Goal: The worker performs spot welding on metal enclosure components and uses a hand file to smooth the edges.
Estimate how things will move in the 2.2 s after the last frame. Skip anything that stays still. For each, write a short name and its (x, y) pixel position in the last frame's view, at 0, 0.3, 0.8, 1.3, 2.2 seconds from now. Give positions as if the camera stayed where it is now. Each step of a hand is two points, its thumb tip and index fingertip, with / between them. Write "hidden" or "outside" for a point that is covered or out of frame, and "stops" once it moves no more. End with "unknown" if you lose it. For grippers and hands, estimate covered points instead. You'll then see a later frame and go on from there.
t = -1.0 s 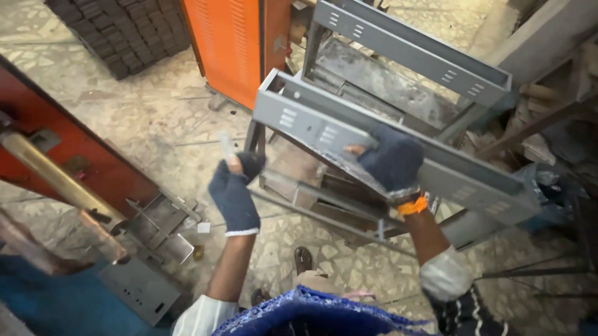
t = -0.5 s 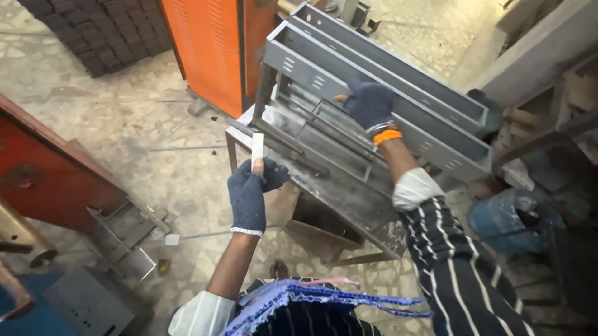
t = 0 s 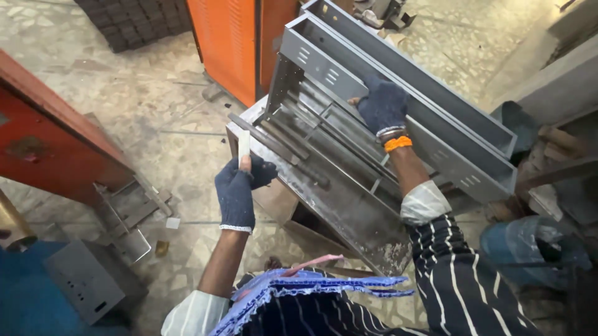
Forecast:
gray louvered metal enclosure frame: (385, 126) (392, 125) (394, 130) (376, 116) (402, 113)
small flat metal strip: (244, 148) (274, 147) (275, 146) (290, 146) (289, 150)
left hand: (245, 155)/(261, 163) (272, 156)/(284, 163) (275, 154)/(285, 160) (289, 151)/(300, 156) (287, 154)/(295, 159)
right hand: (349, 100)/(367, 86) (355, 102)/(374, 87) (355, 106)/(372, 92) (328, 108)/(333, 87) (326, 129)/(349, 103)

